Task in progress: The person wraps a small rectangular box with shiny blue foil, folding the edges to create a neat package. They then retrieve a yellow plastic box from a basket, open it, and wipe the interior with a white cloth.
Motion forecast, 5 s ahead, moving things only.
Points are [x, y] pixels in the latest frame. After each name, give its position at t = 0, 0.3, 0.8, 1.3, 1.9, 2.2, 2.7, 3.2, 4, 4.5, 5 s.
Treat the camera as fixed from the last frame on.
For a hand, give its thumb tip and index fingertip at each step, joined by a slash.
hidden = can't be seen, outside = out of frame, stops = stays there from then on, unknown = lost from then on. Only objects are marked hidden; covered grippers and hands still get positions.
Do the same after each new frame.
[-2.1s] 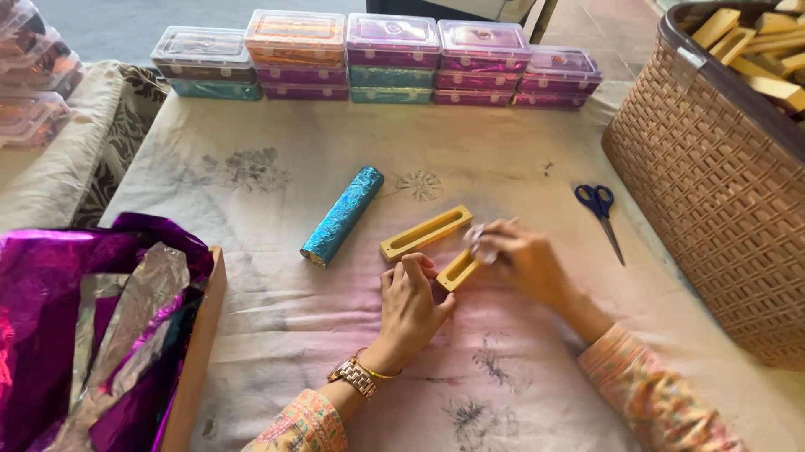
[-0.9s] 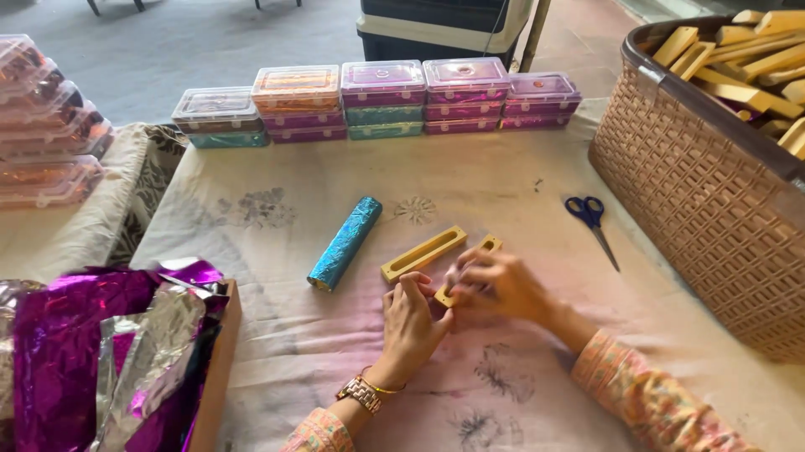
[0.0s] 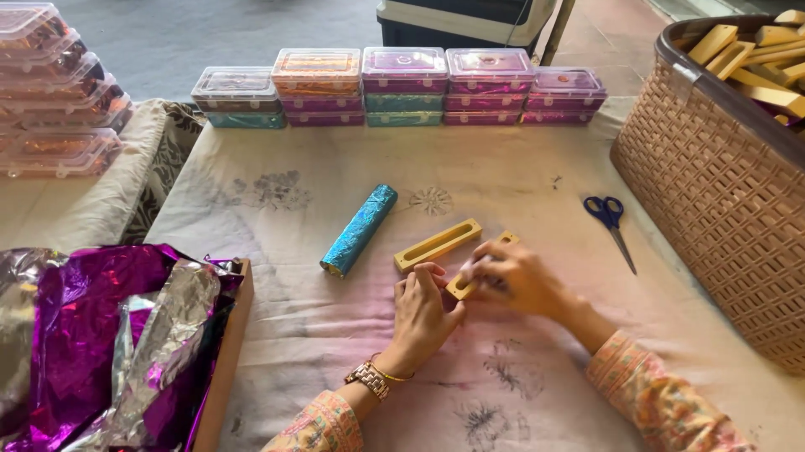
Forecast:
yellow plastic box half: [482, 266] [482, 265] [484, 261] [481, 260] [482, 266] [484, 265] [481, 267] [470, 253] [469, 269] [472, 266] [476, 266]
pinkish white cloth: [470, 270] [468, 256] [446, 276] [455, 273] [497, 251] [494, 233] [455, 263] [444, 276] [488, 252] [498, 241] [510, 240]
left hand: [459, 303]/[438, 271] [460, 299]/[437, 269] [457, 298]/[436, 268] [456, 299]/[437, 268] [460, 300]/[440, 271] [469, 294]/[445, 263] [451, 288]/[438, 258] [447, 289]/[431, 257] [442, 289]/[432, 261] [447, 288]/[432, 262] [456, 288]/[434, 257]
right hand: [482, 283]/[471, 271] [480, 273]/[469, 260] [463, 290]/[451, 277] [472, 289]/[457, 277] [488, 264]/[489, 255] [497, 246]/[495, 238] [468, 276]/[454, 263] [457, 301]/[446, 285] [486, 268]/[482, 258] [494, 262]/[492, 253] [509, 247]/[507, 239]

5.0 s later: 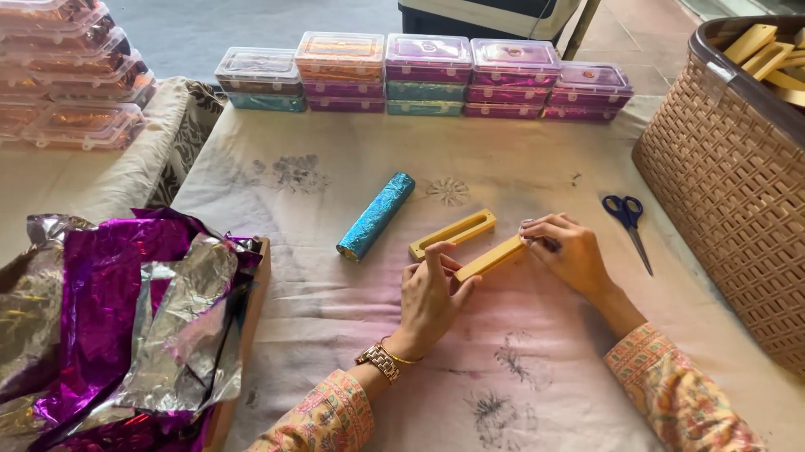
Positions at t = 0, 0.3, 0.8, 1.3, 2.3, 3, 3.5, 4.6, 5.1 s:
yellow plastic box half: [493, 257] [486, 260] [484, 260] [486, 259] [484, 255] [476, 250] [482, 256] [482, 264] [484, 263]
pinkish white cloth: [528, 234] [505, 229] [493, 247] [486, 249] [517, 234] [472, 253] [490, 244] [493, 255] [498, 249]
left hand: [472, 278]/[452, 247] [471, 283]/[455, 246] [462, 286]/[449, 250] [464, 287]/[448, 251] [461, 284]/[447, 268] [449, 282]/[447, 251] [449, 280]/[447, 251] [462, 286]/[451, 248] [465, 288]/[454, 249]
right hand: [527, 240]/[525, 233] [510, 243]/[505, 234] [494, 267]/[487, 257] [493, 269]/[484, 260] [519, 242]/[514, 235] [482, 280]/[474, 263] [492, 264]/[487, 253] [494, 261]/[484, 240] [500, 251]/[495, 222]

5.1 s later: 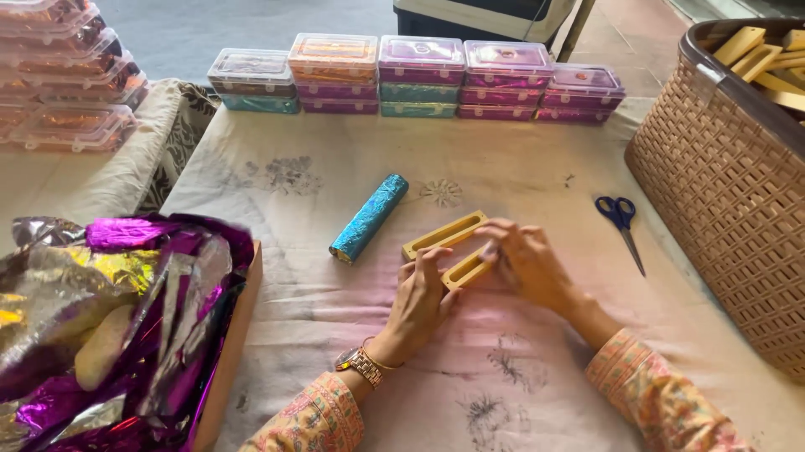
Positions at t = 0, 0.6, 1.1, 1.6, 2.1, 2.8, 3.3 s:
yellow plastic box half: [477, 264] [477, 263] [480, 261] [461, 255] [471, 250] stops
yellow plastic box half: [445, 235] [445, 235] [445, 235] [445, 235] [438, 236] [469, 268] [473, 267]
pinkish white cloth: [491, 250] [500, 244] [570, 213] [590, 238] stops
left hand: [458, 289]/[446, 250] [458, 289]/[445, 246] [454, 287]/[445, 251] [438, 258]/[424, 244] [425, 260]/[406, 240] [436, 278]/[433, 234] [433, 273]/[437, 246]
right hand: [493, 252]/[487, 223] [506, 250]/[498, 238] [569, 211]/[564, 203] [491, 260]/[484, 244] [493, 262]/[488, 236] [497, 273]/[490, 245] [497, 274]/[487, 241]

